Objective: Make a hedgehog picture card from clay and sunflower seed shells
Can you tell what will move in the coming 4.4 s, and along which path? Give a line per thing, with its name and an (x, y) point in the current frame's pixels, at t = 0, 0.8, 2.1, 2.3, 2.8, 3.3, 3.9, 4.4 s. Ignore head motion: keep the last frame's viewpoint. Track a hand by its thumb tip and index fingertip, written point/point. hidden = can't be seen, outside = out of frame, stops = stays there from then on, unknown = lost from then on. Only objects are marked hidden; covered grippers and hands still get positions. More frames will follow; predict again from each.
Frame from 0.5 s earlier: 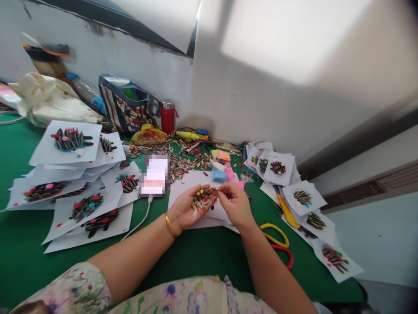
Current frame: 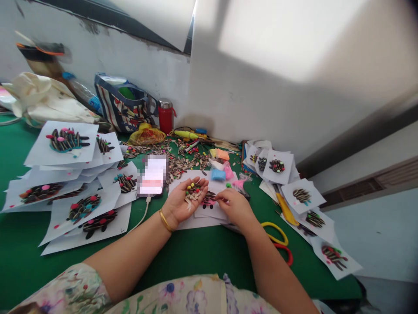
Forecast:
handful of sunflower seed shells: (193, 194) (193, 193) (198, 204) (198, 204) (189, 190) (176, 161) hidden hidden
left hand: (193, 181)/(196, 179) (192, 181)/(196, 178) (201, 185)/(206, 186) (203, 185)/(204, 189) (193, 178)/(195, 176) (176, 152)/(177, 151) (198, 150)/(200, 149) (207, 156)/(205, 155)
right hand: (220, 199)/(215, 200) (215, 201)/(212, 202) (202, 197)/(198, 195) (203, 198)/(199, 196) (214, 192)/(207, 188) (216, 194)/(209, 192) stops

